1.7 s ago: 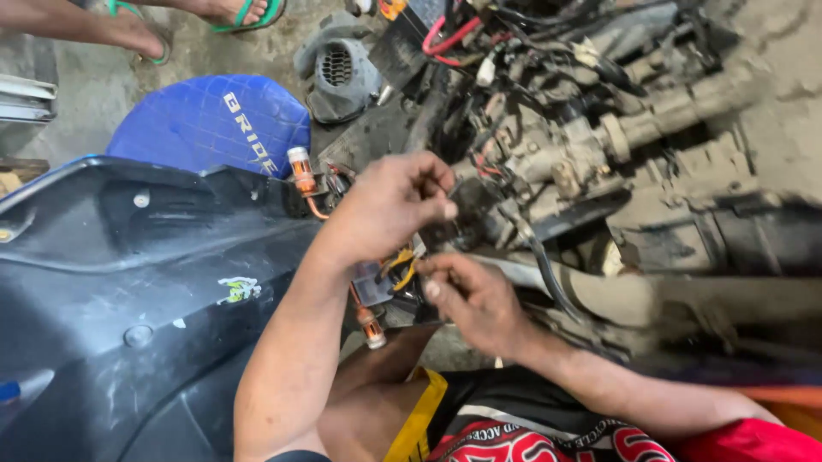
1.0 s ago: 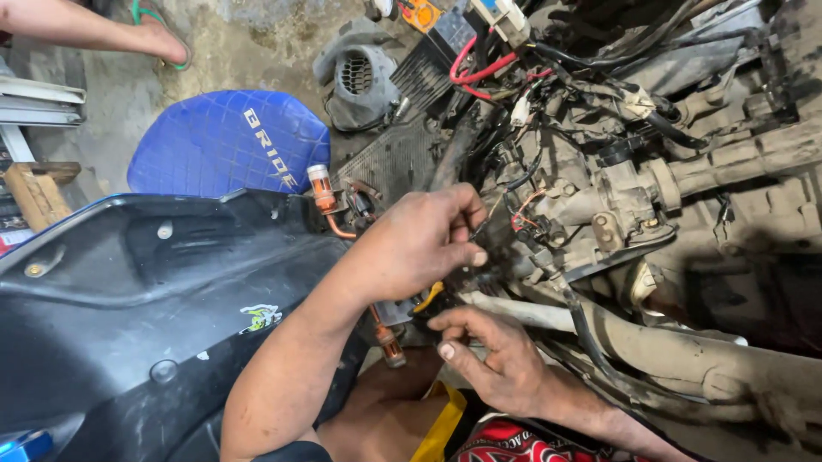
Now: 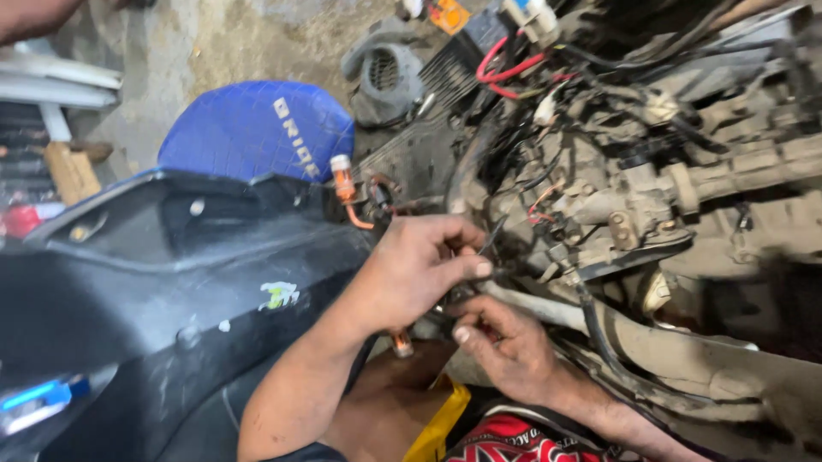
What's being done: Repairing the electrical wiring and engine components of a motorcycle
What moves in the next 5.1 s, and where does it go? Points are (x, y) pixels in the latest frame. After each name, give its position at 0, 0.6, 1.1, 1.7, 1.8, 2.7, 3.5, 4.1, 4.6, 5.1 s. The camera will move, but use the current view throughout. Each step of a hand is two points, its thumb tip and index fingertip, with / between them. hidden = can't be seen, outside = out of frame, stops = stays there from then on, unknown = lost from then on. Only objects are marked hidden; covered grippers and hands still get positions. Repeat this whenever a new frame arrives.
thin black wire with stripped end: (492, 235) (502, 252) (505, 265) (503, 263) (505, 263) (504, 251) (504, 280) (513, 272) stops
left hand: (491, 272)/(485, 255) (480, 322)/(482, 326) (478, 327)/(480, 336) (480, 336)/(469, 347) (479, 338)/(470, 350) (472, 312)/(479, 305) (470, 337)/(474, 331) (481, 331)/(484, 332) (486, 338)/(484, 341) (485, 335)/(481, 332)
right hand: (459, 333)/(450, 318) (508, 300)/(492, 287) (486, 316)/(479, 318) (489, 311)/(479, 299) (494, 309)/(484, 296) (503, 288)/(499, 281) (502, 315)/(496, 308) (509, 310)/(501, 305) (516, 314)/(501, 298) (510, 301)/(512, 300)

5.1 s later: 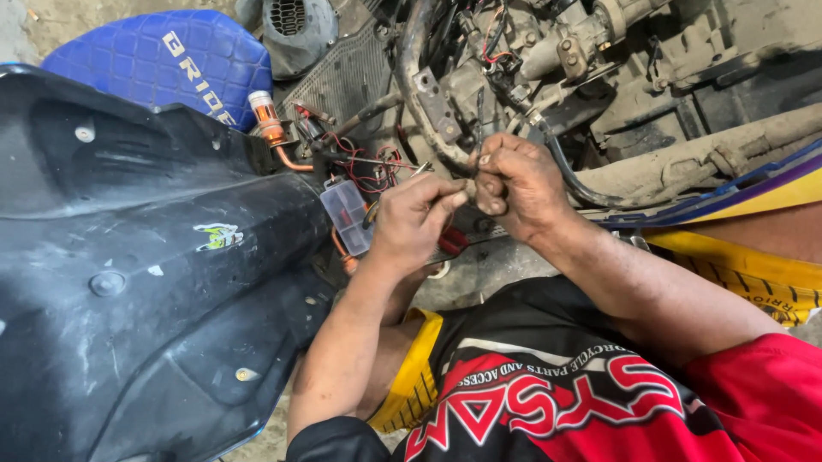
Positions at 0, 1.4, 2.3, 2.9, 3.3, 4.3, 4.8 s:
thin black wire with stripped end: (480, 121) (485, 131) (476, 136) (482, 118) (480, 143) stops
left hand: (464, 193)/(459, 194) (471, 194)/(472, 202) (463, 206)/(463, 210) (470, 134)/(502, 127) (473, 142)/(479, 132) (467, 127)/(473, 125) (468, 140)/(463, 135)
right hand: (480, 161)/(481, 161) (485, 177)/(481, 178) (488, 182)/(479, 181) (486, 171)/(489, 175) (492, 170)/(486, 171) (489, 163)/(489, 174) (489, 167)/(487, 178)

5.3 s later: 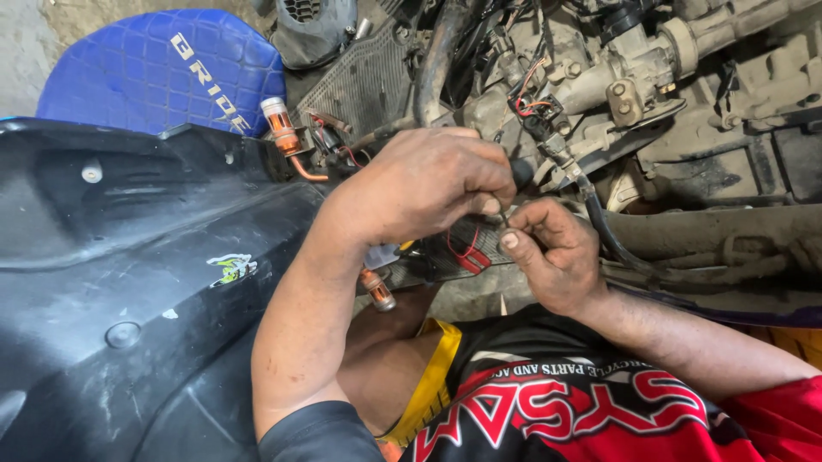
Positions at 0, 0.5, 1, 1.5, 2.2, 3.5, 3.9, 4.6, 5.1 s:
thin black wire with stripped end: (501, 209) (495, 168) (481, 154) (468, 141) (481, 140) (499, 123) (493, 144) (512, 126) (507, 112)
left hand: (500, 207)/(494, 201) (489, 106)/(502, 92) (506, 110)/(483, 120) (484, 141)/(474, 157) (476, 206)/(474, 235) (509, 187)/(509, 196) (491, 214)/(494, 240) (503, 288)/(497, 310) (542, 163)/(526, 185)
right hand: (508, 234)/(516, 232) (499, 239)/(508, 242) (491, 238)/(495, 234) (495, 274)/(495, 267) (493, 279)/(485, 269) (492, 244)/(496, 260) (491, 278)/(501, 291) (526, 175)/(512, 212) (520, 194)/(512, 225)

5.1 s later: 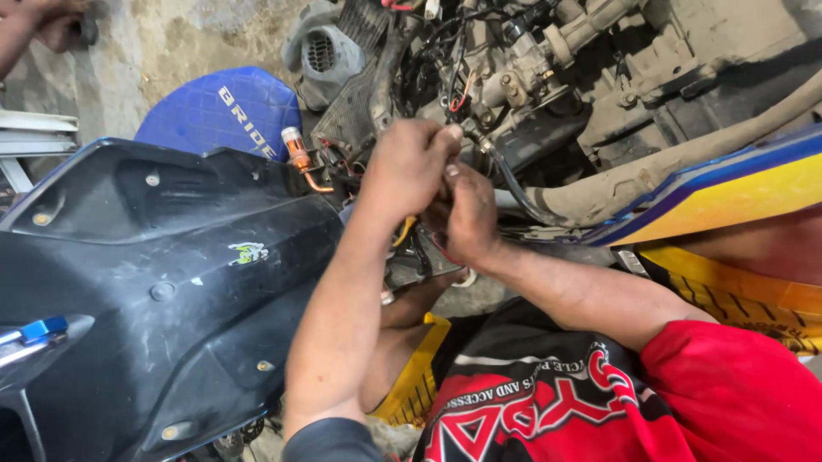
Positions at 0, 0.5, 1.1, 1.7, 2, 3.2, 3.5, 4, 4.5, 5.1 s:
thin black wire with stripped end: (448, 103) (441, 107) (424, 98) hidden hidden (428, 48) (418, 57) (409, 56) (417, 64) (424, 66)
short red-orange wire: (461, 92) (461, 92) (461, 92) (461, 92) (461, 92) (452, 67) (449, 60) (447, 77) (442, 81) (436, 75)
left hand: (457, 130)/(455, 153) (437, 157)/(445, 177) (345, 257)/(365, 262) (364, 229)/(362, 225) (408, 287)/(402, 257) (433, 62)/(431, 76) (429, 76)/(427, 73) (428, 92)/(423, 39) (424, 77)/(407, 75) (437, 79)/(423, 29)
right hand: (457, 164)/(454, 190) (433, 202)/(431, 224) (382, 300)/(400, 292) (477, 301)/(476, 285) (446, 317)/(453, 307) (461, 88)/(469, 103) (453, 53)/(457, 57) (442, 72)/(442, 83) (449, 106)/(457, 105) (442, 89)/(453, 90)

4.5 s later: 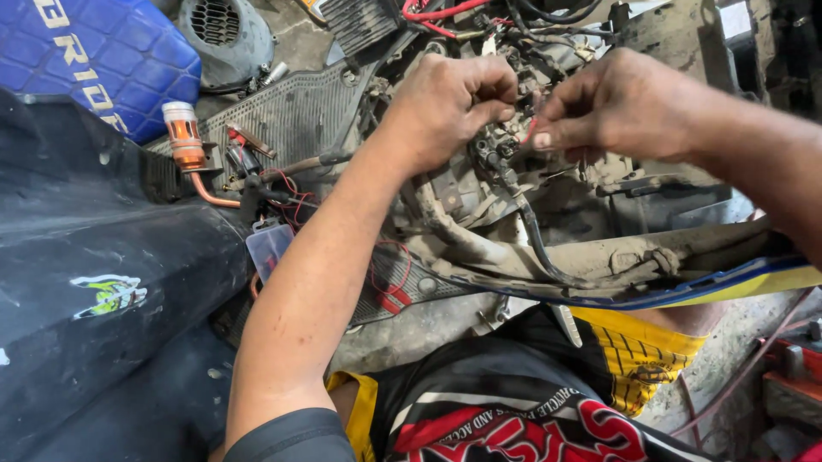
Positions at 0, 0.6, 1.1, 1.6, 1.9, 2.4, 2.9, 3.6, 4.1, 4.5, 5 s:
short red-orange wire: (533, 123) (517, 114) (523, 123) (519, 124) (520, 115) (521, 122) (519, 109) (519, 112) (520, 111) (520, 109) (525, 127)
left hand: (510, 112)/(502, 104) (508, 118)/(539, 66) (509, 113)/(513, 104) (507, 110)/(507, 103) (505, 106)/(503, 96) (513, 112)/(510, 105) (506, 103)/(505, 96) (510, 106)/(507, 94) (509, 106)/(502, 100) (507, 103)/(505, 94) (506, 105)/(506, 100)
right hand: (532, 150)/(531, 151) (517, 130)/(525, 135) (525, 106)/(530, 126) (528, 105)/(534, 129) (521, 127)/(543, 102) (525, 124)/(527, 126) (513, 102)/(545, 105) (517, 115)/(536, 90) (532, 115)/(539, 125) (524, 116)/(537, 103) (522, 114)/(533, 129)

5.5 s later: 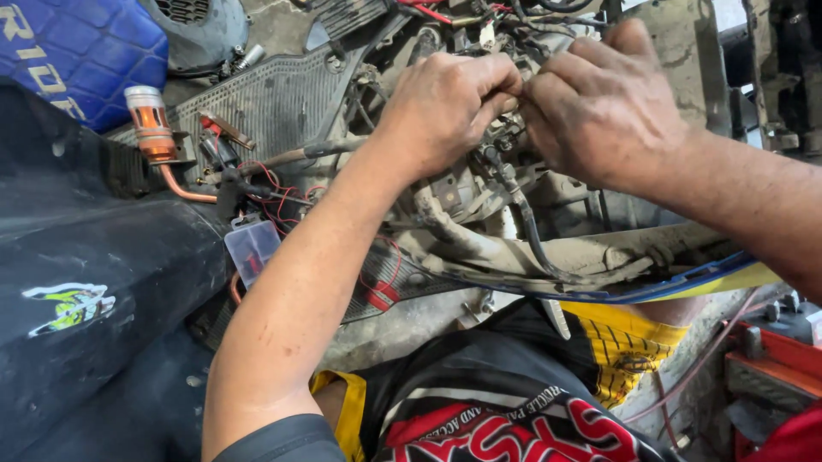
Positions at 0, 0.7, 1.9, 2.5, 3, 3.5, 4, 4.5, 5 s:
thin black wire with stripped end: (521, 92) (519, 98) (524, 98) (525, 100) (516, 90) (517, 88) (519, 73) (519, 82) (523, 69)
left hand: (510, 101)/(508, 92) (507, 100)/(511, 93) (509, 101)/(511, 92) (514, 97)/(512, 86) (505, 105)/(503, 94) (527, 107)/(521, 98) (504, 76)/(520, 56) (515, 123)/(515, 121) (517, 103)/(532, 40)
right hand: (519, 94)/(550, 99) (520, 123)/(537, 105) (522, 137)/(534, 131) (533, 113)/(551, 103) (523, 112)/(535, 120) (511, 112)/(531, 108) (526, 104)/(527, 102) (527, 106)/(538, 104) (524, 105)/(540, 104)

